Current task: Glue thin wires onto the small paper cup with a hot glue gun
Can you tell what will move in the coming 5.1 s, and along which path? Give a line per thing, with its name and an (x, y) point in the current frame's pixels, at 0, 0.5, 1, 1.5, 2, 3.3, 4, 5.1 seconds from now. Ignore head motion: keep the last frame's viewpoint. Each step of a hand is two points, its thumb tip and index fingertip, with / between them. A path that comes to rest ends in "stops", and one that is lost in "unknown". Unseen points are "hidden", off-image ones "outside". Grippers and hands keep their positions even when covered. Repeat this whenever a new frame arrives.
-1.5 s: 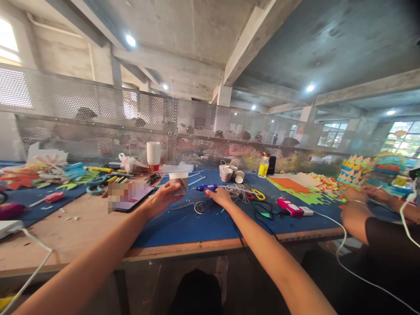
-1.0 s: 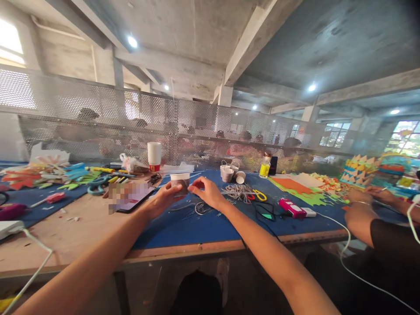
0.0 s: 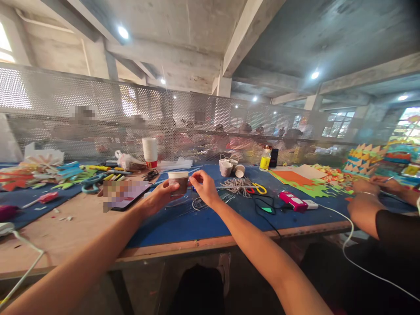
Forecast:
right hand: (190, 177)/(193, 179) (190, 178)/(193, 180) (191, 178)/(193, 181) (191, 179)/(193, 181) (190, 180)/(193, 181) (190, 181)/(192, 182) (187, 180)/(190, 180) (183, 183)/(188, 184)

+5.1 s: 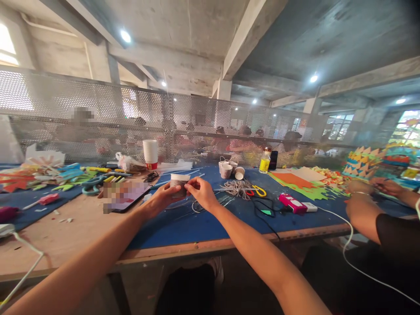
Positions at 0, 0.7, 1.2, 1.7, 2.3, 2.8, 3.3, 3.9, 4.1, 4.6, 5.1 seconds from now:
small paper cup: (180, 185) (181, 183) (185, 178) (186, 175) (183, 175) stops
blue hot glue gun: hidden hidden hidden (207, 193) (204, 184) (213, 165) (205, 175) (201, 178) stops
left hand: (181, 186)/(187, 183) (181, 185)/(188, 183) (185, 180)/(191, 180) (189, 176)/(191, 173) (184, 175)/(189, 173) (185, 177)/(189, 173) (185, 176)/(186, 171) stops
right hand: (183, 185)/(188, 186) (185, 183)/(189, 186) (191, 178)/(193, 181) (209, 180)/(211, 184) (204, 187)/(209, 194) (210, 172)/(213, 172) (200, 181)/(199, 182) (198, 184)/(201, 183) stops

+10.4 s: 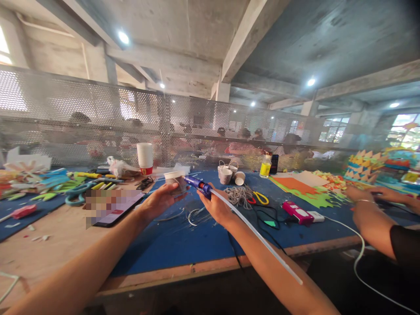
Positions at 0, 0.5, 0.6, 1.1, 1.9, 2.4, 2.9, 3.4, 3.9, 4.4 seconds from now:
small paper cup: (175, 182) (175, 182) (175, 182) (176, 182) (180, 186) (181, 186) stops
blue hot glue gun: (202, 186) (202, 186) (202, 186) (215, 177) (201, 200) stops
left hand: (177, 185)/(183, 178) (177, 185)/(182, 178) (176, 185)/(182, 178) (177, 184)/(184, 179) (184, 188)/(189, 183) (185, 188)/(190, 184) (188, 189)/(194, 184) stops
right hand: (198, 192)/(203, 191) (199, 191)/(204, 191) (199, 191)/(204, 191) (208, 183)/(210, 186) (198, 191)/(201, 192) (186, 190)/(190, 191) (192, 188)/(194, 187) (195, 183)/(198, 185) stops

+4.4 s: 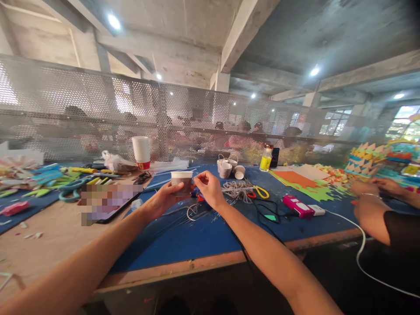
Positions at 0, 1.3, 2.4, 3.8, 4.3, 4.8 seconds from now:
right hand: (194, 178)/(197, 180) (193, 180)/(196, 182) (192, 179)/(195, 182) (193, 181)/(196, 183) (185, 187)/(186, 190) (200, 196)/(208, 195)

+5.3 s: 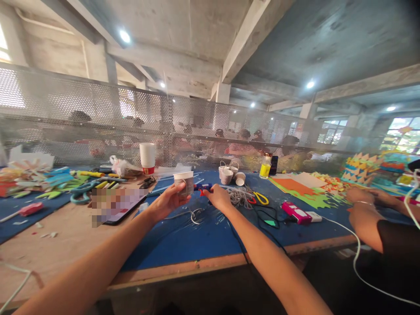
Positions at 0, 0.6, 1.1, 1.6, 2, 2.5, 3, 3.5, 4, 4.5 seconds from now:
blue hot glue gun: (206, 188) (219, 166) (202, 184) (203, 186) stops
right hand: (204, 191)/(210, 192) (215, 171)/(215, 175) (199, 191)/(201, 190) stops

